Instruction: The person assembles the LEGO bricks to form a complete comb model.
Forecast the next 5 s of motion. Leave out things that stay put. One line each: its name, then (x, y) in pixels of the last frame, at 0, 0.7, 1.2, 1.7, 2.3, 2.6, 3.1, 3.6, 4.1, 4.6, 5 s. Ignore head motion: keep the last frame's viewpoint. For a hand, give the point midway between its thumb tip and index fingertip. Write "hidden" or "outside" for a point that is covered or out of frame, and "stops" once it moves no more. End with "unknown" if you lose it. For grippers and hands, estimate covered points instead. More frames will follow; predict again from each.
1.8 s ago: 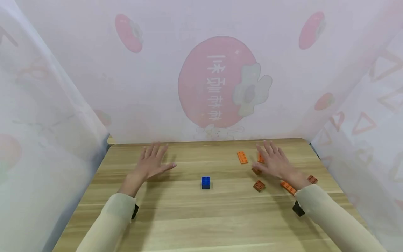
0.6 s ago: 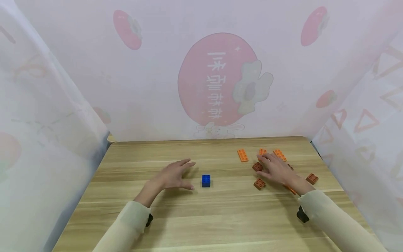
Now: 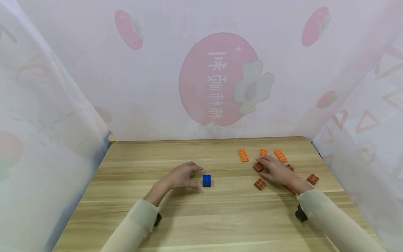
brown 2x2 LEGO brick: (258, 167) (257, 167) (255, 166) (249, 164) (239, 165) (234, 167) (225, 169) (217, 171) (211, 173) (209, 175) (208, 176)
right hand: (249, 166) (247, 166) (247, 165) (240, 164) (231, 165) (226, 167) (218, 169) (209, 171) (203, 174) (200, 175) (199, 175)

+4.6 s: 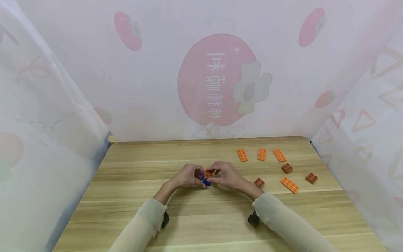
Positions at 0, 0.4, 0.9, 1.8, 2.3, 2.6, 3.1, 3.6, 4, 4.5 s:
right hand: (199, 175) (198, 175) (197, 176) (197, 176) (198, 175) (197, 175) (203, 171) (215, 162) (225, 155) (232, 152)

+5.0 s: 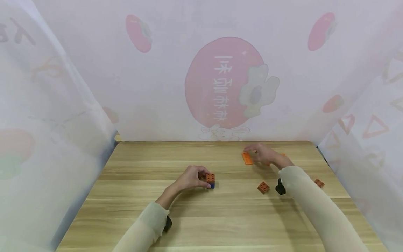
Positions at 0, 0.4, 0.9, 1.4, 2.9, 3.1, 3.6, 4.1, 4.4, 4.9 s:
orange 2x4 LEGO plate: (247, 158) (246, 158) (246, 160) (246, 161) (243, 160) (242, 160) (238, 162) (231, 167) (227, 170) (222, 173)
right hand: (240, 154) (238, 156) (237, 159) (236, 162) (233, 160) (232, 160) (227, 163) (220, 168) (217, 170) (211, 174)

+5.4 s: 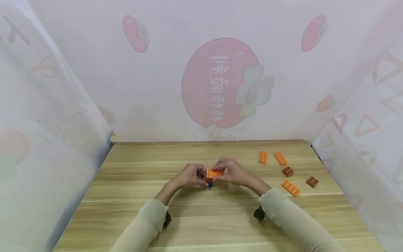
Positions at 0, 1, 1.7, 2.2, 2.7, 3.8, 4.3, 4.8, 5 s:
right hand: (205, 174) (202, 176) (202, 175) (202, 175) (207, 172) (235, 172) (245, 178) (249, 183) (250, 186)

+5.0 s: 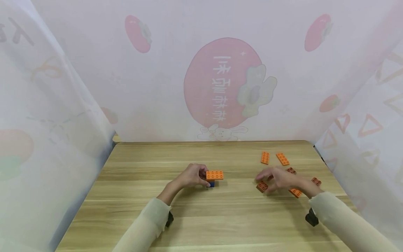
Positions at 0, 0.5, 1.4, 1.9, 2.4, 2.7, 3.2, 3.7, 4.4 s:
brown 2x2 LEGO brick: (262, 186) (262, 187) (259, 185) (255, 181) (250, 177) (246, 174) (241, 172) (234, 171) (223, 169)
right hand: (252, 186) (252, 186) (250, 184) (245, 181) (240, 177) (236, 175) (231, 172) (224, 171) (212, 170)

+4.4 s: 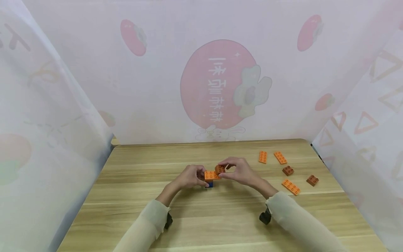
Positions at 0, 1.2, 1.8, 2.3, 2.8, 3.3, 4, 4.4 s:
brown 2x2 LEGO brick: (220, 169) (210, 172) stops
right hand: (210, 170) (200, 173) (199, 173) (199, 174) (199, 174) (199, 174) (199, 174) (207, 171)

